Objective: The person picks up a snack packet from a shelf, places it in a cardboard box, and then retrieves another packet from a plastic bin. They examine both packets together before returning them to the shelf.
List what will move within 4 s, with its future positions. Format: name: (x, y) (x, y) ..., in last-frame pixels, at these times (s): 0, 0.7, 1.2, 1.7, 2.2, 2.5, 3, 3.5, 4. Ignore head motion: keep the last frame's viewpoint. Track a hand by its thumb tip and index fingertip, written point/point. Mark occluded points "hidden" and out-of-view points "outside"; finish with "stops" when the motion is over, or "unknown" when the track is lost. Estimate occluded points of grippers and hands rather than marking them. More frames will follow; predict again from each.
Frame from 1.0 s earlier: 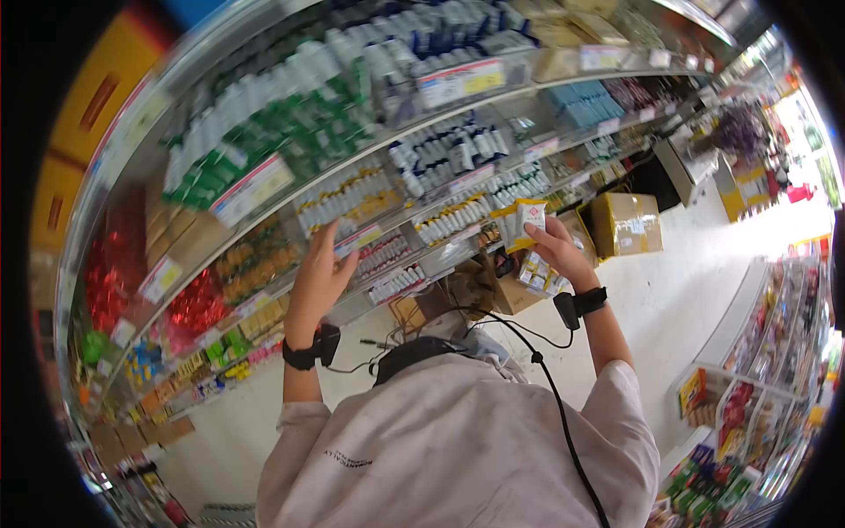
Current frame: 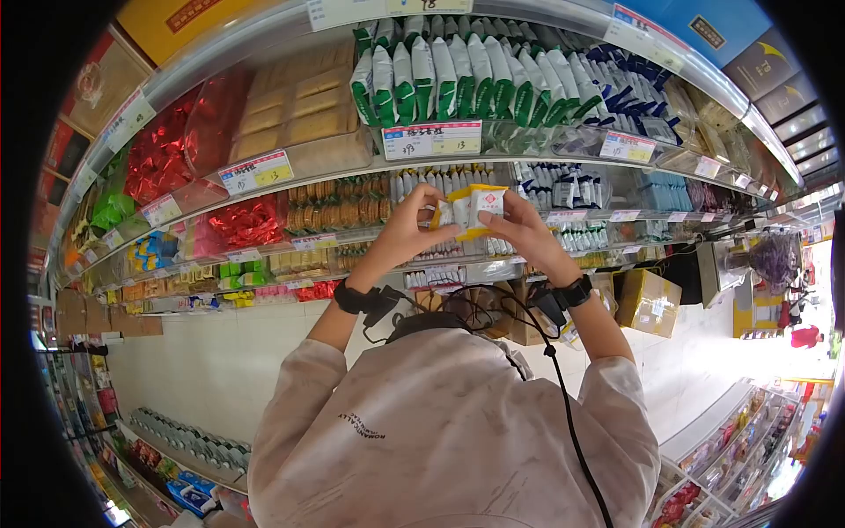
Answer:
yellow and white snack packets: (471, 210) (488, 210) (494, 215) (495, 177) (460, 196) (460, 195) (452, 196) (453, 195) (450, 205)
left hand: (458, 231)/(442, 203) (468, 218)/(457, 204) (473, 229)/(472, 210) (464, 225)/(447, 211) (440, 231)/(427, 203) (440, 231)/(431, 205) (441, 238)/(436, 208) (441, 247)/(439, 204) (425, 239)/(431, 211)
right hand: (485, 216)/(481, 200) (502, 220)/(498, 205) (499, 223)/(494, 208) (484, 189)/(501, 173) (453, 211)/(473, 190) (457, 210)/(471, 191) (448, 213)/(469, 186) (449, 204)/(465, 197) (462, 196)/(461, 190)

